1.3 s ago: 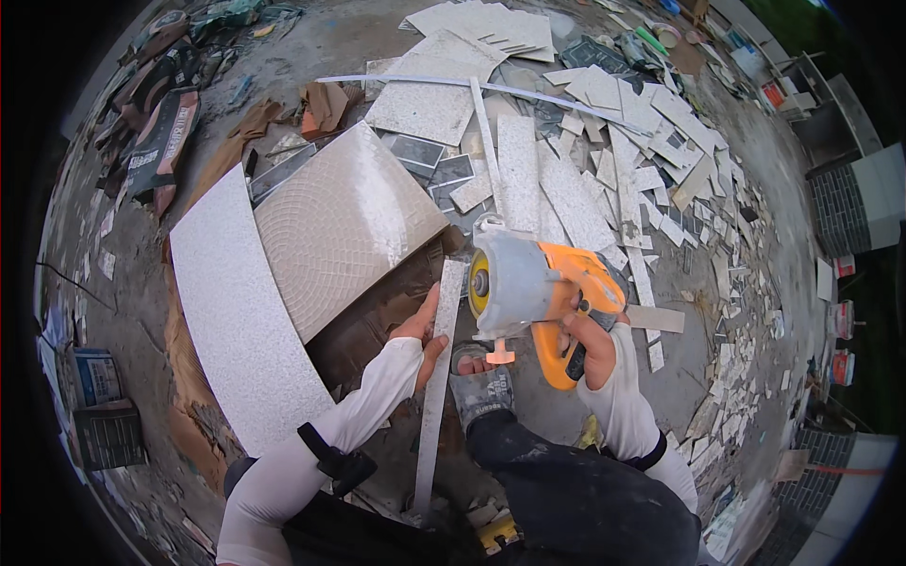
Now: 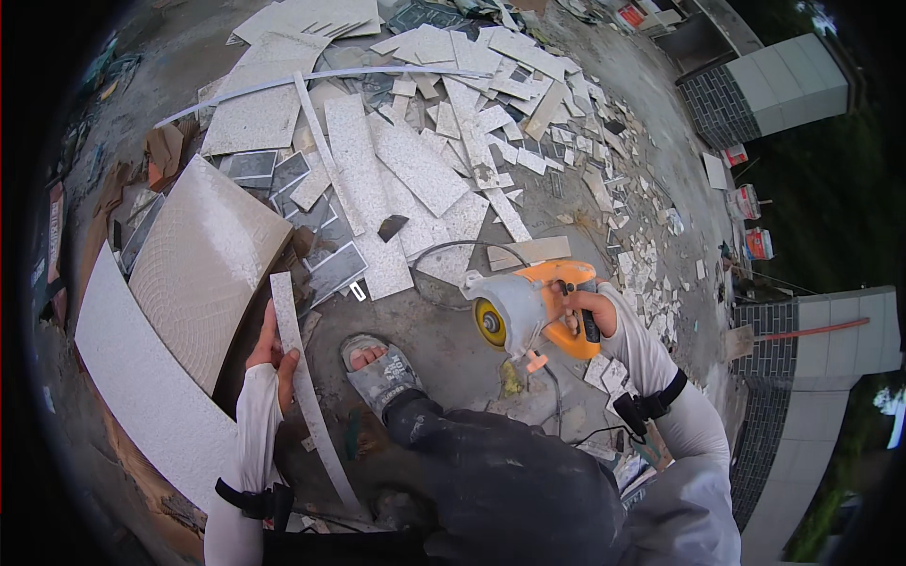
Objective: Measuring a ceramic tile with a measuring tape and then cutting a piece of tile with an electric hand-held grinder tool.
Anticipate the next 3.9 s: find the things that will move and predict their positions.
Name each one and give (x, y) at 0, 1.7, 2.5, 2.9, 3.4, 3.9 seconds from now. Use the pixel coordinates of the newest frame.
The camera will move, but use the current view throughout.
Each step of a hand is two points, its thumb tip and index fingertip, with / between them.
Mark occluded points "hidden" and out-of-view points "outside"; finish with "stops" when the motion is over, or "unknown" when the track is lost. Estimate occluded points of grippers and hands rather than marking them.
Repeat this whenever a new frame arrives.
orange electric grinder: (535, 307) hidden hidden hidden hidden (589, 326)
narrow white tile strip: (306, 393) (100, 425) (171, 545) (195, 529) (187, 526) (192, 543)
left hand: (288, 356)/(271, 302) (128, 375)/(84, 361) (200, 552)/(182, 549) (225, 542)/(214, 538) (204, 531)/(202, 533) (191, 486)/(187, 487)
right hand: (569, 299)/(554, 285) (243, 435)/(223, 401) (340, 407)/(326, 384) (368, 407)/(348, 385) (346, 411)/(330, 387) (293, 398)/(284, 380)

